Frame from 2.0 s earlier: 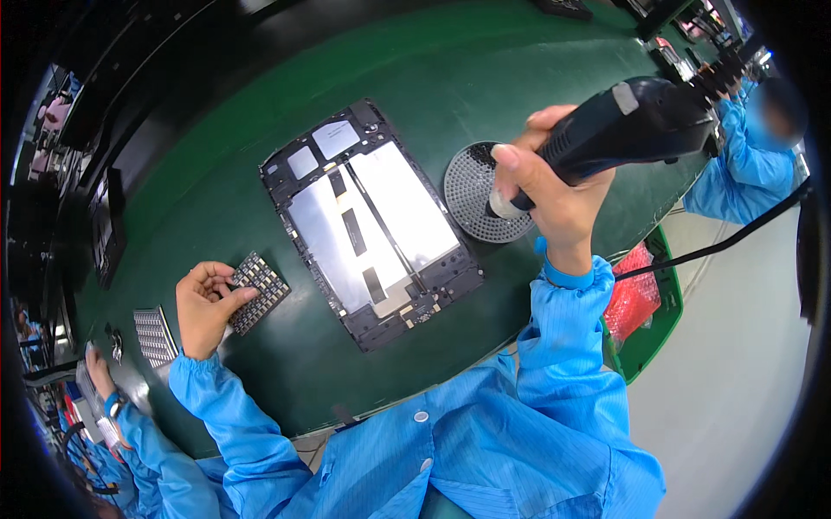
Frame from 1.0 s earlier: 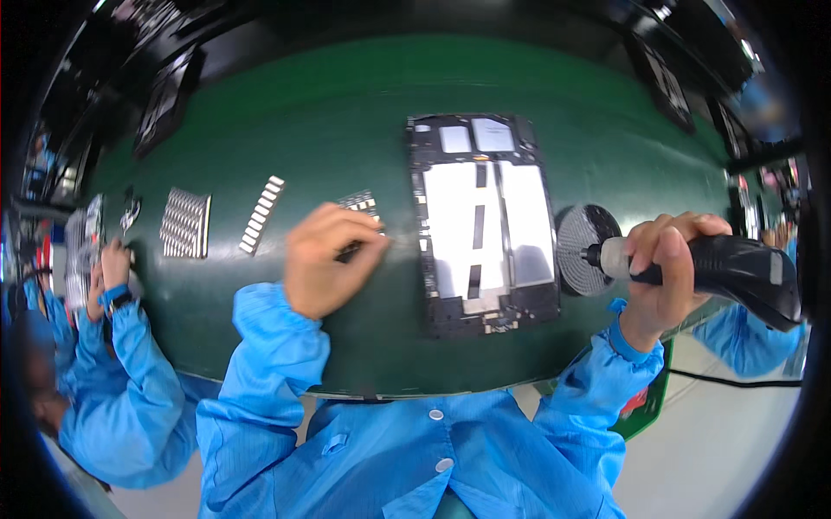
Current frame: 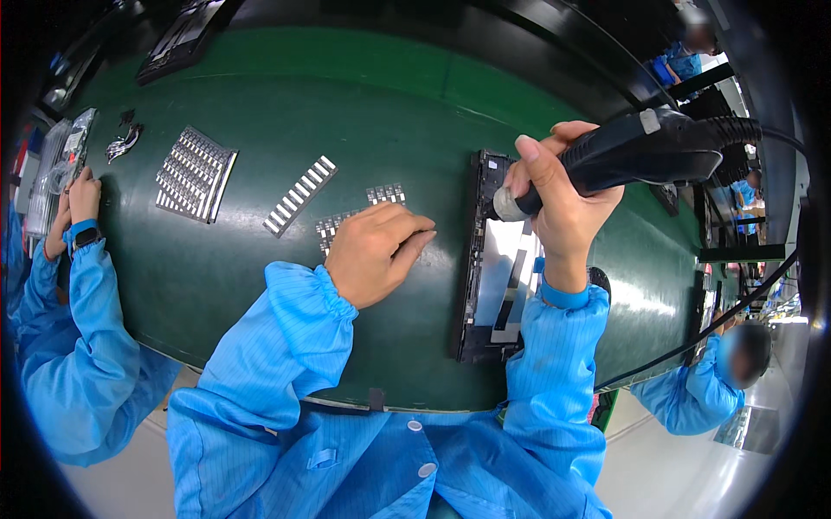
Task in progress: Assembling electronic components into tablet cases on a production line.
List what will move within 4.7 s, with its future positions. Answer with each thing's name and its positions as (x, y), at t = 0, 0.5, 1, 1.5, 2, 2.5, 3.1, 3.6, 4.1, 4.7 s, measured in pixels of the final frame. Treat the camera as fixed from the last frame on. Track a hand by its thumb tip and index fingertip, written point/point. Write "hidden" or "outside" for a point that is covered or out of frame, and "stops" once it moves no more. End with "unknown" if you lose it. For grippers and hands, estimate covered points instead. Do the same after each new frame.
black electric screwdriver: (610, 156) (604, 163) (675, 239) (643, 291) (602, 268) (631, 282) (653, 273) (651, 282) (621, 276) (619, 278)
open black tablet case: (506, 257) (506, 257) (506, 257) (505, 138) (446, 41) stops
left hand: (425, 237)/(425, 227) (416, 229)/(420, 217) (442, 279)/(455, 251) (481, 219)/(499, 194) (553, 150)/(563, 100) (660, 469)/(702, 357) (703, 470)/(740, 376) (682, 468)/(728, 386) (565, 426)/(546, 379) (645, 429)/(675, 426)
right hand: (525, 144)/(553, 126) (500, 153)/(533, 135) (601, 204)/(642, 188) (584, 278)/(617, 261) (548, 261)/(563, 249) (560, 269)/(592, 250) (575, 271)/(611, 236) (584, 272)/(612, 251) (568, 285)/(586, 236) (554, 285)/(586, 238)

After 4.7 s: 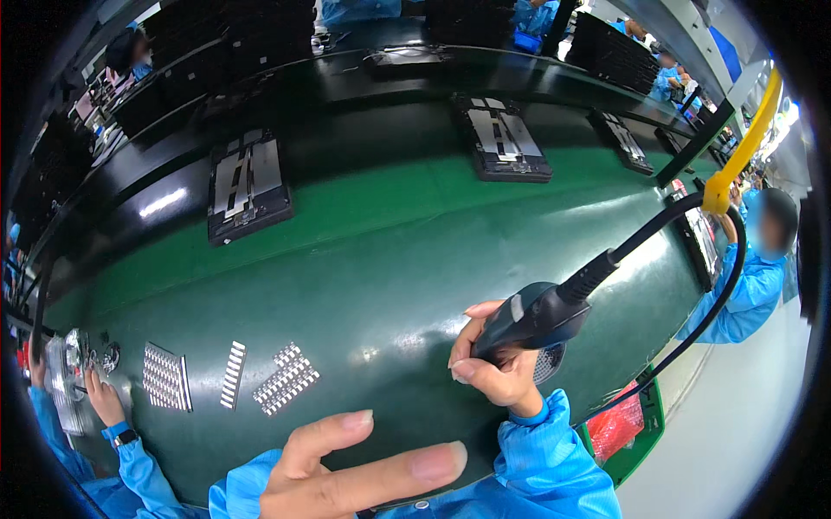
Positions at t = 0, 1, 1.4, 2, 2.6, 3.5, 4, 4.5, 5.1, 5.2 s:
black electric screwdriver: (530, 320) (537, 320) (557, 298) (585, 288) (537, 320) (494, 310) (438, 324) (442, 323) (487, 310) (569, 303)
open black tablet case: (501, 138) (501, 138) (501, 138) (501, 138) (501, 138) (501, 138) (501, 138) (514, 141) (552, 233) (533, 262)
right hand: (456, 367)/(469, 306) (463, 363)/(483, 304) (472, 344)/(492, 299) (475, 338)/(503, 297) (461, 360)/(482, 303) (440, 354)/(466, 315) (431, 349)/(458, 306) (439, 350)/(451, 309) (461, 340)/(484, 319) (500, 326)/(527, 310)

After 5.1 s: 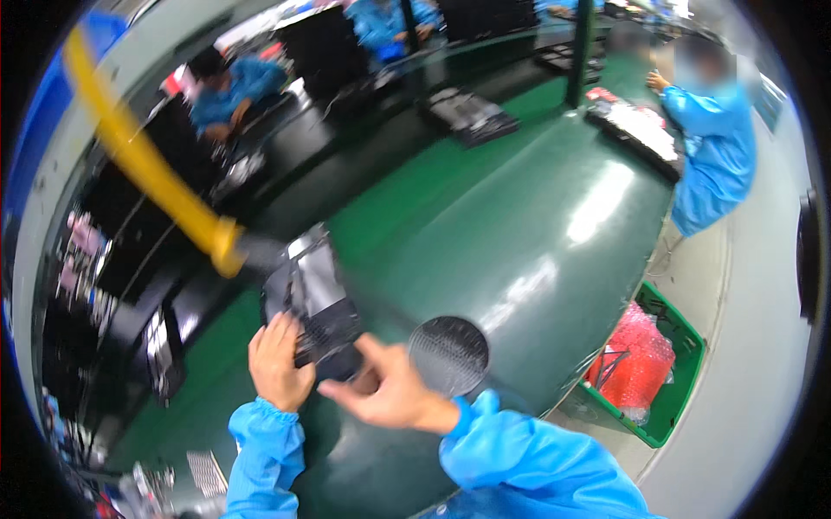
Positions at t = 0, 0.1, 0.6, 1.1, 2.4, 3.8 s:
black electric screwdriver: (335, 357) (414, 318) (474, 255) (457, 253) (359, 347) (259, 345)
open black tablet case: (309, 292) (308, 320) (355, 399) (359, 389) (366, 394) (366, 394)
left hand: (300, 358)/(292, 324) (310, 382)/(306, 348) (401, 481)/(383, 461) (402, 475)/(395, 461) (319, 397)/(319, 393) (322, 395)/(321, 396)
right hand: (318, 387)/(336, 364) (353, 365)/(365, 345) (407, 296)/(423, 272) (399, 296)/(412, 272) (324, 367)/(325, 315) (250, 388)/(248, 368)

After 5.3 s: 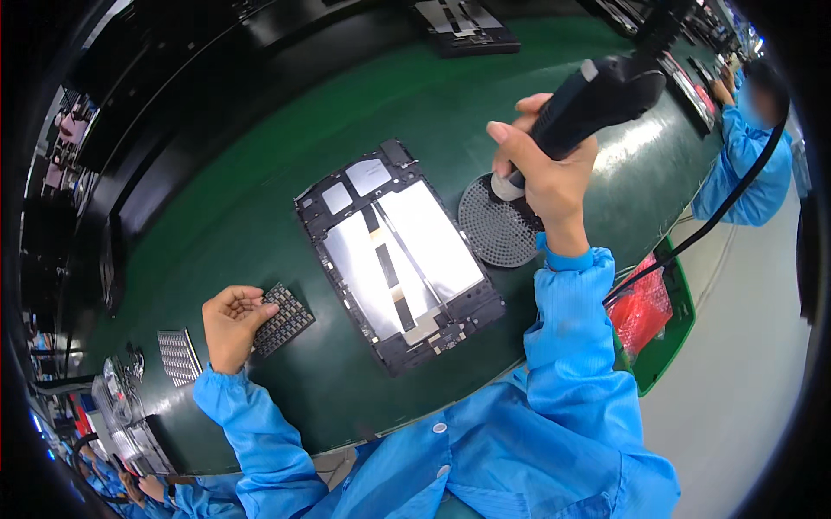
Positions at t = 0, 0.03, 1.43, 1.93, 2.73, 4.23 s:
black electric screwdriver: (584, 110) (584, 110) (301, 114) (283, 135) (299, 147) (575, 68)
left hand: (277, 306)/(263, 295) (277, 306)/(264, 296) (288, 291)/(283, 288) (287, 291)/(285, 281) (281, 300)/(288, 287) (310, 159)/(283, 135)
right hand: (501, 127)/(522, 109) (497, 128)/(518, 109) (251, 208)/(249, 164) (248, 211)/(253, 181) (250, 197)/(255, 148) (543, 86)/(563, 78)

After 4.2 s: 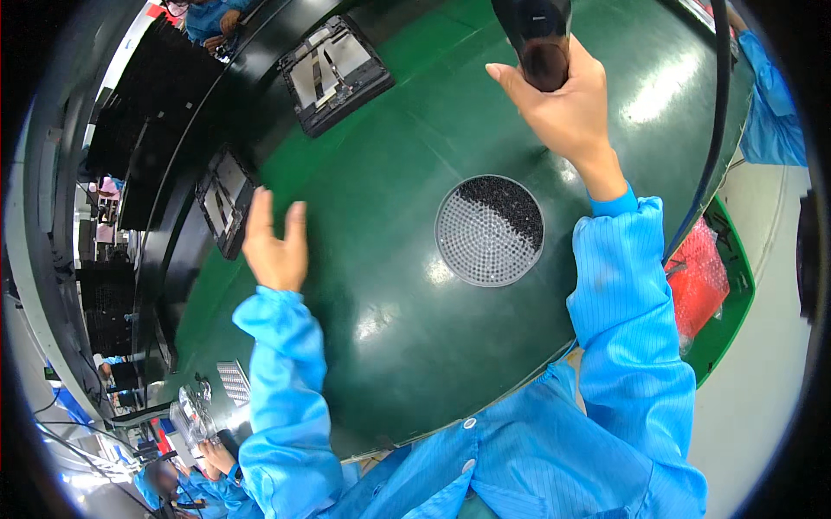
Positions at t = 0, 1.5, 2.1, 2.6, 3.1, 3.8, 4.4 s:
black electric screwdriver: (535, 32) (531, 66) (552, 51) (628, 75) (563, 123) (549, 128) (551, 147)
open black tablet case: (335, 74) (307, 80) (338, 216) (398, 310) (403, 289) (398, 292) (410, 289)
left hand: (303, 208)/(274, 192) (302, 137)/(297, 99) (368, 309)/(349, 267) (437, 410)/(427, 388) (453, 395)/(432, 366) (392, 382)/(398, 376) (374, 356)/(363, 351)
right hand: (502, 71)/(527, 50) (510, 89)/(524, 63) (508, 90)/(535, 58) (511, 103)/(537, 72) (448, 186)/(468, 149) (447, 193)/(464, 155) (458, 195)/(479, 162)

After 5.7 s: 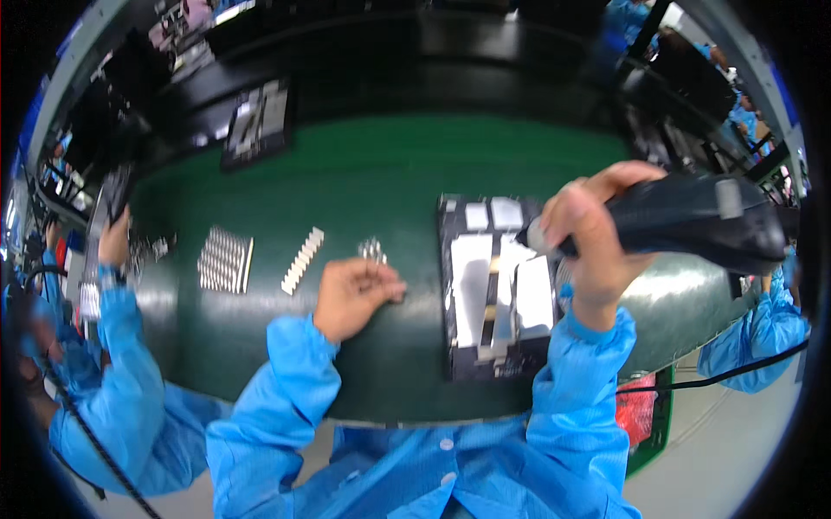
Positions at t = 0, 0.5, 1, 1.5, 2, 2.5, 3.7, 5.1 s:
black electric screwdriver: (669, 221) (613, 197) (536, 168) (516, 171) (513, 168) (526, 178) (529, 188) (509, 151)
left hand: (396, 288)/(393, 281) (444, 267)/(441, 264) (449, 256)/(442, 255) (442, 257)/(440, 258) (444, 254)/(442, 257) (440, 283)/(435, 265) (439, 275)/(433, 269) (456, 292)/(434, 279)
right hand: (558, 193)/(608, 159) (520, 192)/(553, 149) (438, 203)/(452, 183) (434, 200)/(449, 180) (431, 202)/(448, 182) (438, 205)/(458, 182) (434, 212)/(457, 181) (434, 180)/(452, 156)

